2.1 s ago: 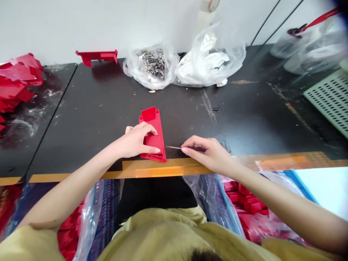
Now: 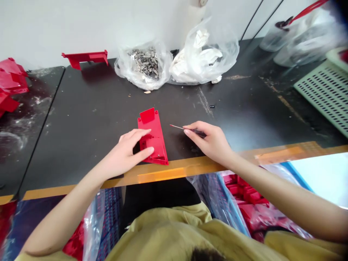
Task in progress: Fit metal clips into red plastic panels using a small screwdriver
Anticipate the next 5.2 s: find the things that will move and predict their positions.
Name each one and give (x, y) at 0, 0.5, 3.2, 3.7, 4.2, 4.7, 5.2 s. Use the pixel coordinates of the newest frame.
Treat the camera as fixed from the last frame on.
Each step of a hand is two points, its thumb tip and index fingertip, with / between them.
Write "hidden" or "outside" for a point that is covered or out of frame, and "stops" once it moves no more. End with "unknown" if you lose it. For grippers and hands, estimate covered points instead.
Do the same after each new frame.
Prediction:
red plastic panel: (153, 137) (154, 152) hidden hidden hidden hidden hidden
red plastic panel: (85, 58) (85, 58) (85, 58) (85, 58) (95, 71) (125, 129) (147, 148)
left hand: (154, 149)/(151, 132) (155, 174)/(150, 144) (98, 96)/(87, 82) (86, 68)/(78, 58) (102, 76)/(97, 68) (128, 117)/(124, 111) (147, 119)/(144, 126)
right hand: (186, 131)/(184, 132) (177, 147)/(169, 136) unknown

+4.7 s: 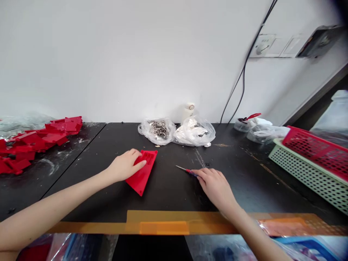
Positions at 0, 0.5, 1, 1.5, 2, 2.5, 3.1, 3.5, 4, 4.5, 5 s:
red plastic panel: (140, 170) (154, 192) (156, 205) (156, 202) (154, 202) (155, 206) stops
small metal spring clip: hidden hidden hidden hidden (164, 141) (166, 175) (157, 185) stops
left hand: (145, 161)/(141, 157) (157, 166)/(154, 171) (154, 175)/(156, 182) (155, 182)/(160, 181) (155, 183)/(161, 181) (155, 189)/(160, 182) (155, 189)/(162, 183) (155, 189)/(161, 184) (155, 189)/(162, 184) stops
right hand: (200, 176)/(193, 172) (163, 137)/(164, 134) (163, 138)/(166, 135) (163, 135)/(170, 138) (163, 140)/(163, 137) (168, 176)/(161, 170) (163, 186)/(158, 185) (164, 187)/(159, 186) (162, 186)/(159, 186) (163, 184)/(163, 187) (164, 184)/(165, 188)

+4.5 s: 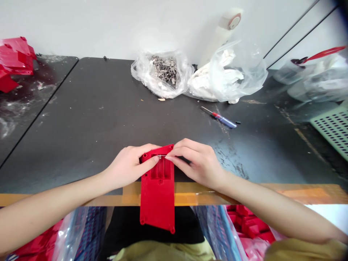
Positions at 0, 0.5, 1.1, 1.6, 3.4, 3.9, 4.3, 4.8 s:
small metal clip: hidden hidden hidden hidden hidden (244, 65) (160, 154) (160, 151)
left hand: (158, 156)/(166, 150) (161, 157)/(166, 151) (162, 156)/(166, 151) (162, 157)/(165, 152) (159, 159)/(163, 155) stops
right hand: (170, 156)/(169, 158) (172, 155)/(172, 159) (170, 154)/(169, 158) (172, 154)/(170, 157) (222, 83)/(223, 87) (244, 51)/(243, 56) (166, 156)/(159, 157) (162, 155)/(160, 153)

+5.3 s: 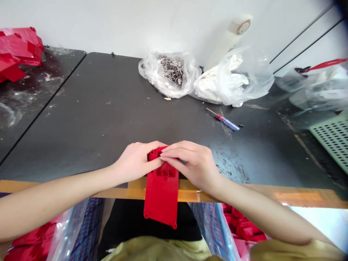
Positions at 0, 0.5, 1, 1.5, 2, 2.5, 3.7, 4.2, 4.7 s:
small screwdriver with blue and red handle: (223, 120) (223, 120) (223, 120) (223, 120) (223, 117) (249, 117) hidden hidden (202, 191)
red plastic panel: (162, 187) (162, 187) (164, 186) (164, 184) (164, 186) (165, 204) (175, 214) (173, 210) (172, 209)
small metal spring clip: hidden hidden hidden (166, 153) (168, 154) (164, 163) (169, 170) stops
left hand: (162, 158)/(168, 150) (161, 159)/(168, 151) (160, 163)/(167, 150) (162, 151)/(167, 151) (167, 156)/(168, 156) (166, 162)/(164, 162) (165, 168)/(175, 162) (164, 169)/(175, 161) (163, 171)/(178, 159)
right hand: (166, 156)/(160, 159) (166, 155)/(159, 155) (163, 155)/(158, 156) (203, 118)/(207, 100) (234, 118)/(229, 119) (257, 111)/(257, 115) unknown

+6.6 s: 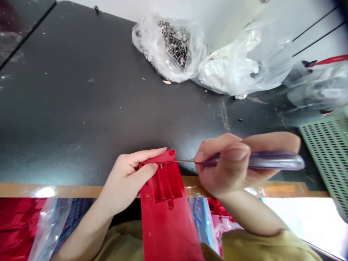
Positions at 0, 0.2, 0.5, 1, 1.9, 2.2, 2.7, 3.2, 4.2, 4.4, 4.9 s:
small screwdriver with blue and red handle: hidden (213, 162) (203, 161) (201, 160) (199, 152) (188, 149) (221, 152) (210, 160) (206, 157) (205, 158) (202, 152)
red plastic panel: (167, 215) (167, 215) (166, 216) (165, 215) (166, 214) (161, 212) (164, 213) stops

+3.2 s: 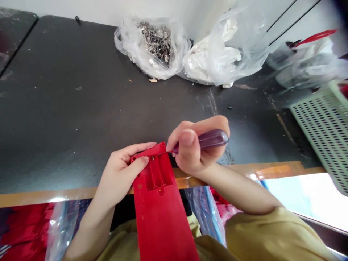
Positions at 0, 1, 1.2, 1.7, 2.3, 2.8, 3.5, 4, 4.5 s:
small screwdriver with blue and red handle: (185, 146) (181, 145) (180, 146) (178, 141) (178, 144) (178, 143) (182, 147) (180, 153) (185, 142)
right hand: (181, 132)/(183, 142) (180, 126)/(180, 138) (178, 128)/(177, 137) (176, 119)/(178, 133) (174, 127)/(179, 139) (174, 126)/(178, 138) (178, 129)/(184, 140) (171, 138)/(177, 145) (192, 121)/(189, 132)

